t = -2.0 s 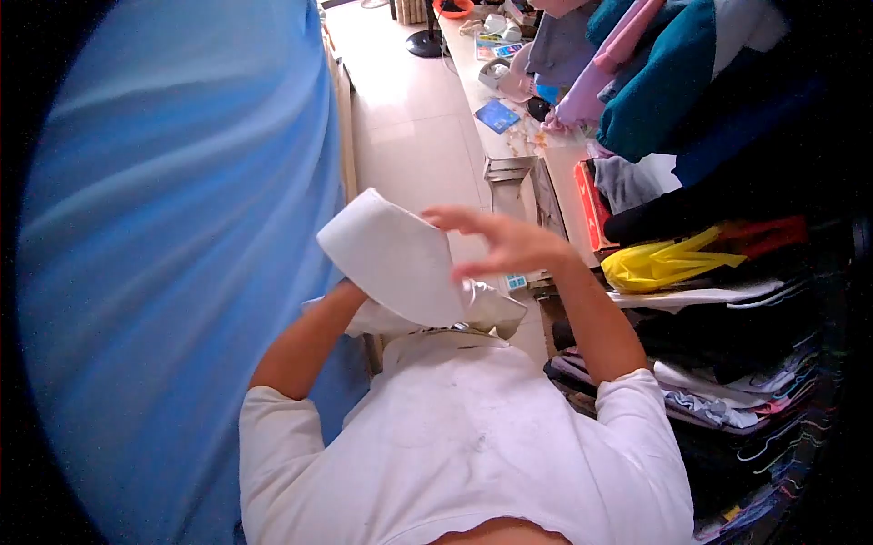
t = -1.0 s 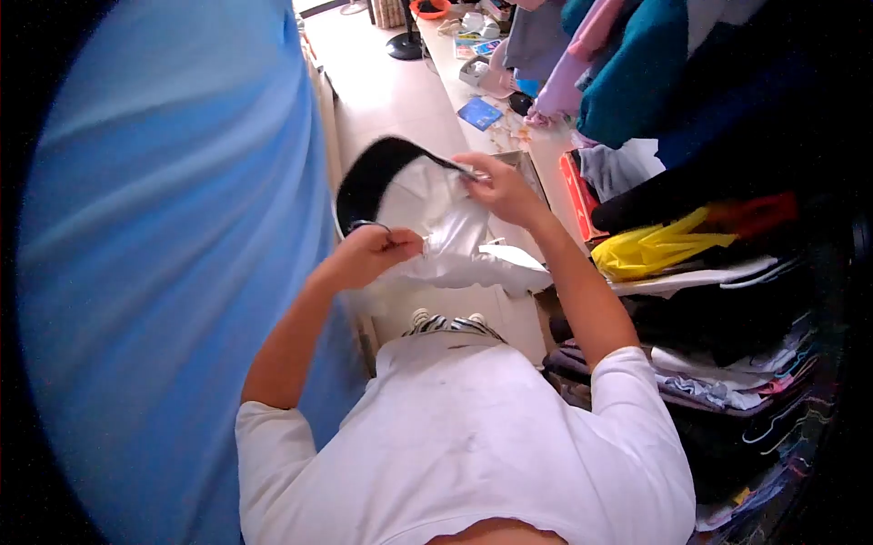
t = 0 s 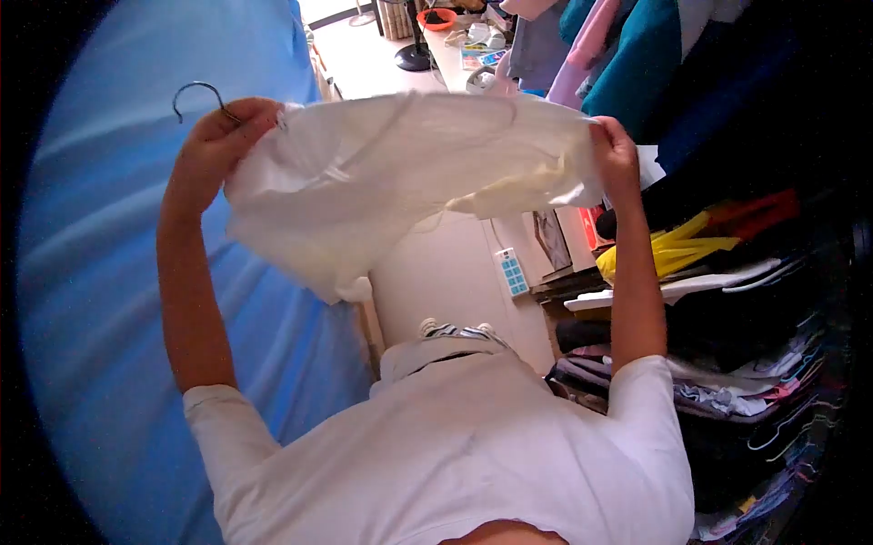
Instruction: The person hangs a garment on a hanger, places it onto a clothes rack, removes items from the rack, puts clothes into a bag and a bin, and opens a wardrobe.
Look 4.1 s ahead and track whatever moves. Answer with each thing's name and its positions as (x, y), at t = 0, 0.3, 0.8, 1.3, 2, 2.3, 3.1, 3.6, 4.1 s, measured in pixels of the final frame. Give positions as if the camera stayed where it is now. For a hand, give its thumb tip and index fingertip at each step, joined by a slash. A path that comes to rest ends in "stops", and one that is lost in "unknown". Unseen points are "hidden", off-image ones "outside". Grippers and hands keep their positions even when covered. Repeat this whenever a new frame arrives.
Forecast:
white hooded zip jacket on a hanger: (396, 170) (357, 154) (347, 151) (381, 167) (404, 138) (398, 136) (402, 146) (394, 163) (413, 168)
left hand: (267, 113)/(279, 111) (270, 47)/(279, 50) (274, 20)/(275, 27) (429, 28)/(418, 24) (354, 12)/(346, 15) (347, 33)/(350, 30) (364, 30)/(359, 28) (379, 46)/(381, 41) (324, 46)/(322, 40)
right hand: (591, 127)/(584, 125) (551, 112)/(548, 97) (536, 77)/(532, 75) (412, 57)/(419, 22) (543, 97)/(552, 102) (562, 79)/(569, 78) (515, 77)/(509, 63) (501, 60)/(498, 38) (444, 61)/(454, 60)

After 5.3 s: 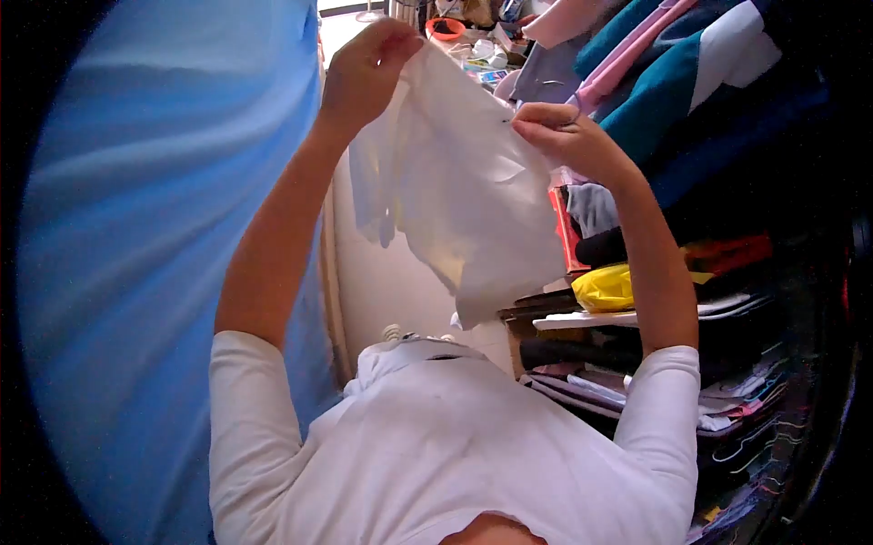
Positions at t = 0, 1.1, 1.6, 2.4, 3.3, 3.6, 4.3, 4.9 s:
white hooded zip jacket on a hanger: (457, 184) (481, 186) (489, 221) (524, 234) (539, 286) (581, 395) (673, 442) (711, 367)
left hand: (415, 46)/(412, 40) (343, 130)/(345, 127) (374, 153)/(377, 147) (501, 331)/(498, 322) (486, 362)/(487, 361) (525, 374)/(525, 374) (688, 353)/(678, 372) (627, 384)/(615, 389)
right hand: (514, 130)/(505, 134) (588, 116)/(585, 131) (535, 136)/(536, 153) (603, 164)/(598, 173) (623, 278)/(621, 278) (666, 433)/(667, 429) (728, 455)/(732, 432) (804, 322)/(803, 313)

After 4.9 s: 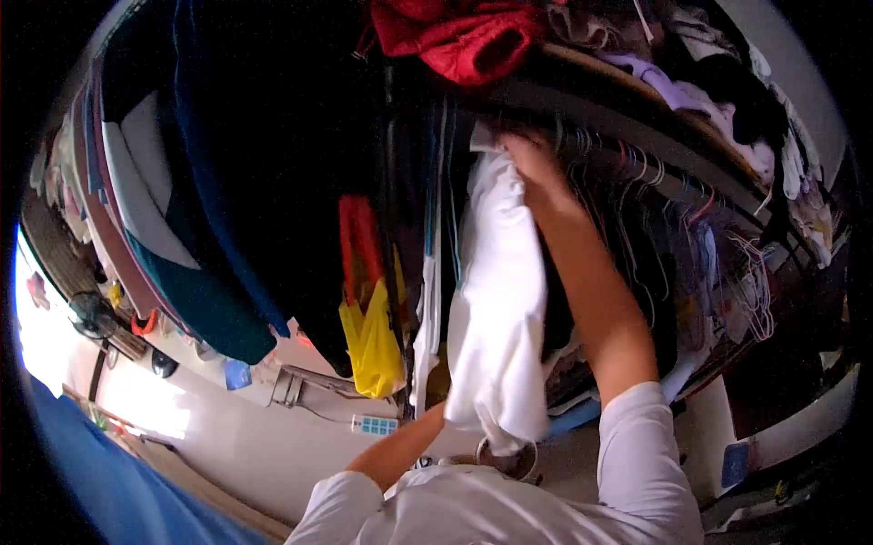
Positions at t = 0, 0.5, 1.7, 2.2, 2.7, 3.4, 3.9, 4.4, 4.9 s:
white hooded zip jacket on a hanger: (496, 300) (476, 350) stops
pale blue top: hidden hidden (493, 349) (493, 349) (493, 349) (522, 330) (494, 355) (551, 379) (545, 407)
mauve garment: hidden hidden hidden hidden (515, 348) (537, 383) (595, 364) (641, 331) (641, 331)
left hand: (489, 374)/(495, 378) (421, 438)/(422, 439) (597, 475)/(607, 466) (597, 411)/(607, 388) (550, 379)/(539, 337) (521, 347)/(512, 338) (461, 343)/(453, 339) (562, 398)/(557, 389) (595, 363)/(592, 305)
right hand: (499, 139)/(488, 136) (468, 285)/(470, 251) (671, 339)/(683, 323) (674, 348)/(680, 333) (654, 342)/(659, 324) (583, 337)/(574, 326) (659, 317)/(652, 311) (582, 350)/(586, 347) (569, 382)/(566, 374)

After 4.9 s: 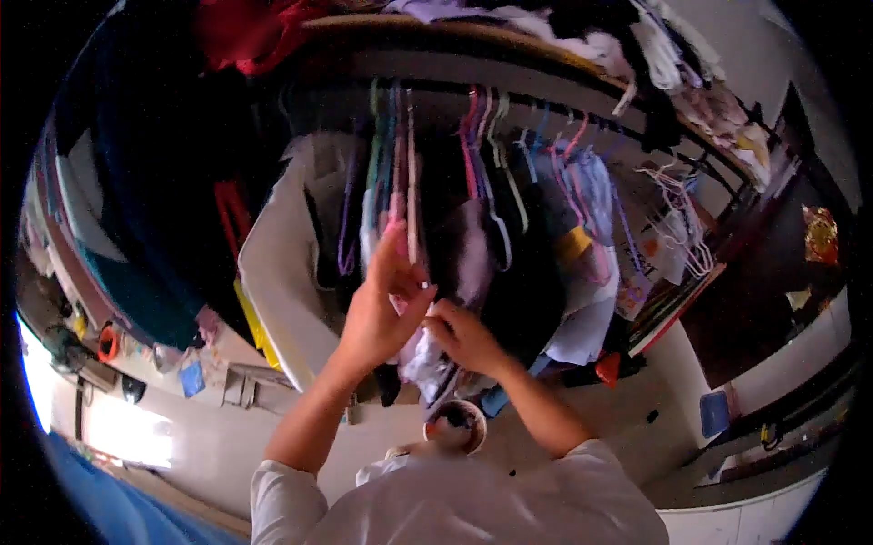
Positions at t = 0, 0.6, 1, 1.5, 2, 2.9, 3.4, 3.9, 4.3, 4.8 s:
pale blue top: (423, 357) (439, 361) (458, 354) (438, 337) (445, 321) (483, 435) (469, 445) (513, 502) outside outside
pale pink hanger: (413, 198) (369, 162) (346, 160) (343, 151) (337, 137) (340, 117) (387, 218) hidden hidden hidden
left hand: (427, 293)/(399, 231) (319, 162)/(339, 171) (247, 144)/(275, 160) (240, 125)/(263, 141) (239, 97)/(260, 121) (309, 119)/(325, 121) (401, 329)/(381, 290) (568, 512)/(577, 496) outside outside
right hand: (428, 323)/(428, 318) (437, 324)/(448, 329) (469, 313)/(475, 316) (445, 266)/(448, 259) (442, 256)/(448, 245) (511, 414)/(504, 404) (502, 448)/(497, 438) (613, 514)/(608, 505) outside outside

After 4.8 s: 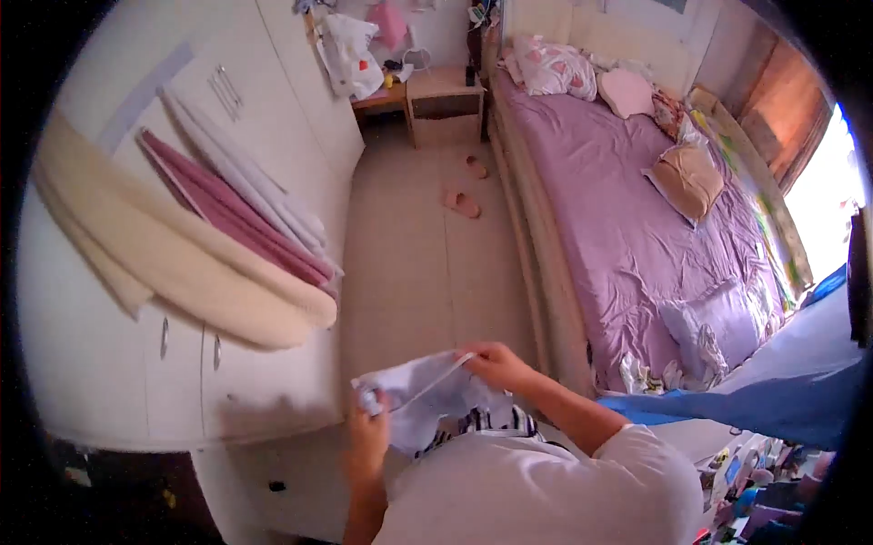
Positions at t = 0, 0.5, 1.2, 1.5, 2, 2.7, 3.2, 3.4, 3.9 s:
pale blue top: (430, 395) (536, 266) (580, 154) stops
white wardrobe door with hanging bags: (314, 82) (314, 82) (314, 82) (314, 82) (246, 45) (270, 59) (277, 80) (286, 77) (286, 77)
left hand: (380, 394)/(372, 388) (494, 193)/(500, 184) (344, 66)/(344, 69) (338, 27)/(334, 27) (327, 15)/(311, 18) (352, 45)/(348, 47) (363, 67)/(360, 70) (368, 68)/(366, 73) (382, 61)/(383, 65)
right hand: (458, 373)/(455, 368) (556, 202)/(560, 185) (473, 84)/(472, 83) (447, 68)/(446, 68) (426, 50)/(424, 52) (402, 49)/(393, 50) (405, 78)/(401, 86) (383, 86)/(378, 93) (294, 90)/(290, 93)

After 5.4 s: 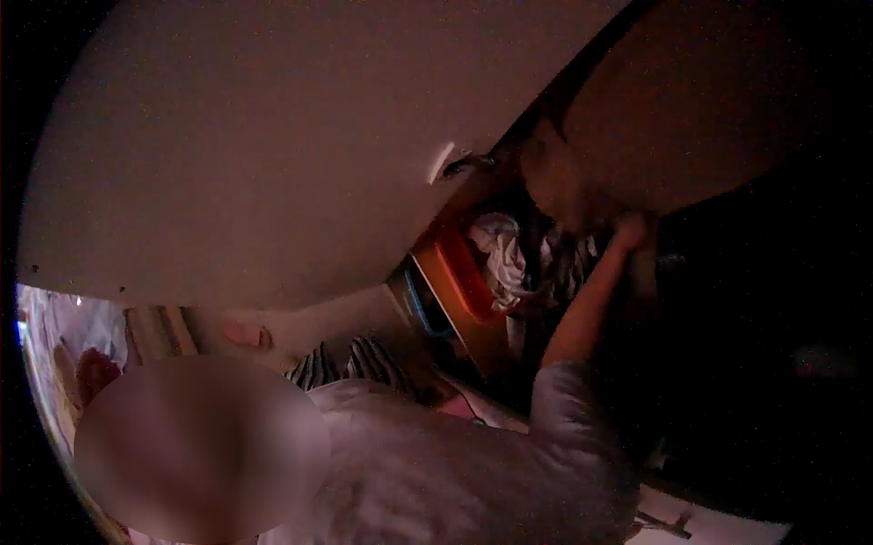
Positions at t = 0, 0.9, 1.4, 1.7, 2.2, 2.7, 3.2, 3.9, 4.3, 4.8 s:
white wardrobe door with hanging bags: (259, 163) (259, 163) (348, 207) (388, 219) (553, 303) (536, 293) stops
white wardrobe door with towels: hidden (218, 28) (218, 28) (218, 28) (218, 28) (218, 28) (218, 28) outside outside outside
plain white wardrobe door: hidden hidden hidden hidden hidden hidden hidden hidden outside (374, 132)
left hand: (161, 360)/(132, 337) (99, 448)/(103, 434) (161, 454)/(164, 450) (181, 431)/(184, 426) (152, 376)/(155, 374) (160, 308)/(167, 310) (195, 60)/(215, 57) (188, 9)/(200, 11) (168, 28)/(173, 22) (168, 32)/(174, 29)
right hand: (595, 213)/(600, 207) (187, 366)/(188, 361) (237, 330)/(238, 323) (238, 353)/(246, 347) (282, 419)/(288, 420) (284, 415)/(290, 419) (254, 329)/(258, 338) (297, 64)/(305, 56) outside (194, 84)/(217, 87)

